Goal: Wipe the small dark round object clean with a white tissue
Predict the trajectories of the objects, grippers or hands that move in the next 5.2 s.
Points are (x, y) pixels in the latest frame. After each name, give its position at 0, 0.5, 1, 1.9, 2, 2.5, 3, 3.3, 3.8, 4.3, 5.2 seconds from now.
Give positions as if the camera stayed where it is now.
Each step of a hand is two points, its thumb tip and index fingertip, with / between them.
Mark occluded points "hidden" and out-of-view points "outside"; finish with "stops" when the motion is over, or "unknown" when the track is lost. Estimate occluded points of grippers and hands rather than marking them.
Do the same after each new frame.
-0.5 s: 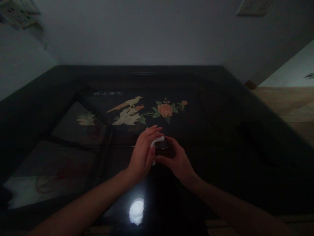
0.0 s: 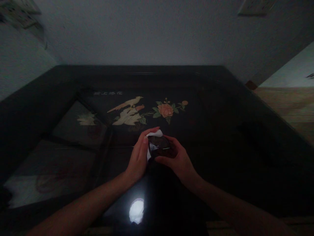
white tissue: (150, 140) (148, 139) (146, 141) (155, 146) (153, 149) (154, 144) (151, 139) (152, 142) (150, 120) (153, 106) (149, 107)
small dark glossy round object: (161, 147) (159, 147) (158, 146) (164, 149) (163, 149) (163, 148) (161, 146) (162, 145) (159, 123) (161, 109) (157, 112)
left hand: (148, 136)/(157, 131) (146, 135)/(157, 131) (145, 133)/(158, 133) (154, 148)/(163, 139) (152, 146)/(163, 139) (152, 145)/(161, 134) (148, 135)/(158, 128) (150, 136)/(160, 128) (150, 111)/(159, 112) (148, 102)/(155, 98) (147, 100)/(159, 103)
right hand: (155, 160)/(162, 138) (153, 163)/(162, 139) (154, 166)/(161, 139) (155, 161)/(161, 139) (155, 163)/(161, 140) (156, 160)/(162, 139) (156, 159)/(163, 136) (156, 158)/(163, 136) (156, 132)/(162, 117) (156, 115)/(160, 102) (156, 118)/(159, 105)

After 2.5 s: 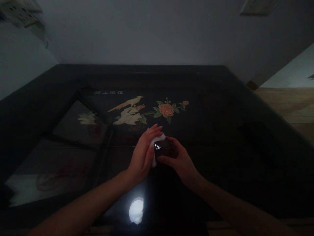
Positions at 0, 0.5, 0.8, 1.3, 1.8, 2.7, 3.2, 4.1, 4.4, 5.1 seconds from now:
white tissue: (155, 144) (151, 139) (153, 142) (151, 120) (154, 106) (150, 107) (153, 106) (151, 109) (155, 109) (151, 106)
small dark glossy round object: (163, 148) (162, 146) (163, 145) (160, 123) (161, 109) (157, 112) (160, 111) (159, 108) (162, 108) (159, 108)
left hand: (153, 146)/(162, 135) (148, 135)/(159, 129) (151, 136)/(161, 128) (150, 111)/(160, 112) (148, 101)/(156, 98) (148, 100)/(160, 103) (149, 100)/(158, 100) (148, 101)/(153, 97) (153, 105)/(156, 97) (147, 100)/(156, 96)
right hand: (156, 160)/(162, 139) (157, 159)/(163, 136) (157, 158)/(164, 136) (157, 133)/(163, 117) (157, 115)/(161, 102) (156, 118)/(160, 105) (157, 117)/(163, 106) (162, 110)/(164, 102) (157, 115)/(161, 103) (161, 111)/(159, 107)

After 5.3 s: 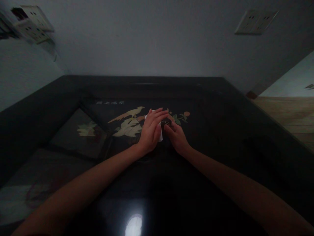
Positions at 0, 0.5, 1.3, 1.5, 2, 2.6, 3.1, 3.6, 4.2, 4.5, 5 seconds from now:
white tissue: (159, 133) (152, 120) (153, 118) (154, 119) (152, 116) (151, 118) (159, 124) (159, 124) (154, 119) (160, 130) (157, 124)
small dark glossy round object: (165, 123) (161, 123) (160, 125) (161, 125) (158, 124) (159, 122) (164, 123) (164, 123) (160, 124) (166, 124) (163, 124)
left hand: (161, 125)/(169, 116) (151, 112)/(161, 111) (150, 109)/(161, 111) (152, 110)/(162, 112) (150, 109)/(160, 112) (148, 111)/(159, 112) (159, 121)/(166, 114) (157, 117)/(166, 113) (151, 111)/(161, 112) (162, 122)/(169, 119) (155, 113)/(163, 115)
right hand: (163, 126)/(161, 122) (166, 126)/(164, 116) (162, 128)/(156, 121) (159, 132)/(156, 120) (156, 136)/(158, 120) (159, 130)/(159, 121) stops

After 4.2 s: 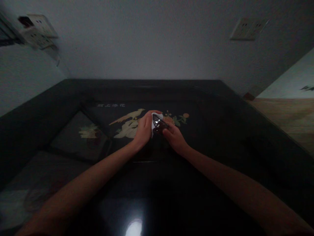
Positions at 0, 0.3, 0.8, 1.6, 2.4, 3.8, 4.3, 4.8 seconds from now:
white tissue: (154, 121) (161, 131) (157, 126) (160, 130) (157, 130) (159, 128) (157, 124) (150, 123)
left hand: (152, 113)/(161, 114) (162, 123)/(169, 120) (155, 115)/(163, 117) (160, 125)/(167, 124) (158, 119)/(165, 121) (159, 124)/(167, 121) (154, 116)/(162, 116) (151, 114)/(161, 118)

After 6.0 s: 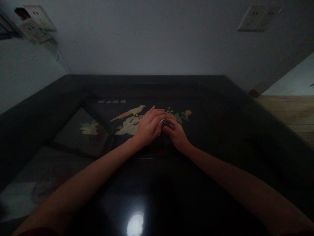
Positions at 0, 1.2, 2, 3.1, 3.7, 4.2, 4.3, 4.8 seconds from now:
white tissue: (161, 123) (158, 120) (160, 122) (150, 122) (157, 127) (153, 122) (150, 117) (152, 118)
small dark glossy round object: (166, 124) (163, 123) (165, 122) (157, 123) (163, 120) (161, 119) (159, 121) (160, 124)
left hand: (161, 122)/(169, 119) (154, 112)/(163, 113) (157, 112)/(165, 115) (151, 116)/(156, 114) (153, 117)/(156, 111) (150, 111)/(158, 108) (150, 110)/(161, 110) (149, 106)/(159, 107)
right hand: (160, 128)/(162, 122) (162, 127)/(163, 122) (161, 128)/(164, 123) (162, 124)/(167, 119) (159, 128)/(161, 116) (161, 128)/(162, 117) (160, 128)/(161, 117) (161, 130)/(155, 119)

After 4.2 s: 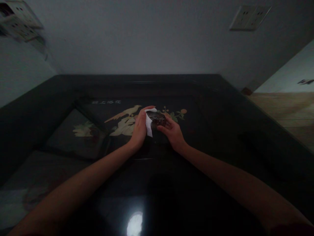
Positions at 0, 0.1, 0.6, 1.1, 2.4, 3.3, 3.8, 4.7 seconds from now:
white tissue: (149, 122) (145, 117) (147, 118) (146, 118) (154, 126) (156, 129) (145, 119) (147, 119)
left hand: (145, 111)/(153, 108) (145, 109)/(156, 110) (143, 106)/(154, 107) (149, 108)/(157, 111) (154, 117)/(161, 115) (155, 120)/(162, 118) (146, 110)/(157, 113) (147, 107)/(155, 109)
right hand: (156, 127)/(158, 116) (155, 128)/(157, 117) (156, 130)/(151, 119) (156, 129)/(152, 119) stops

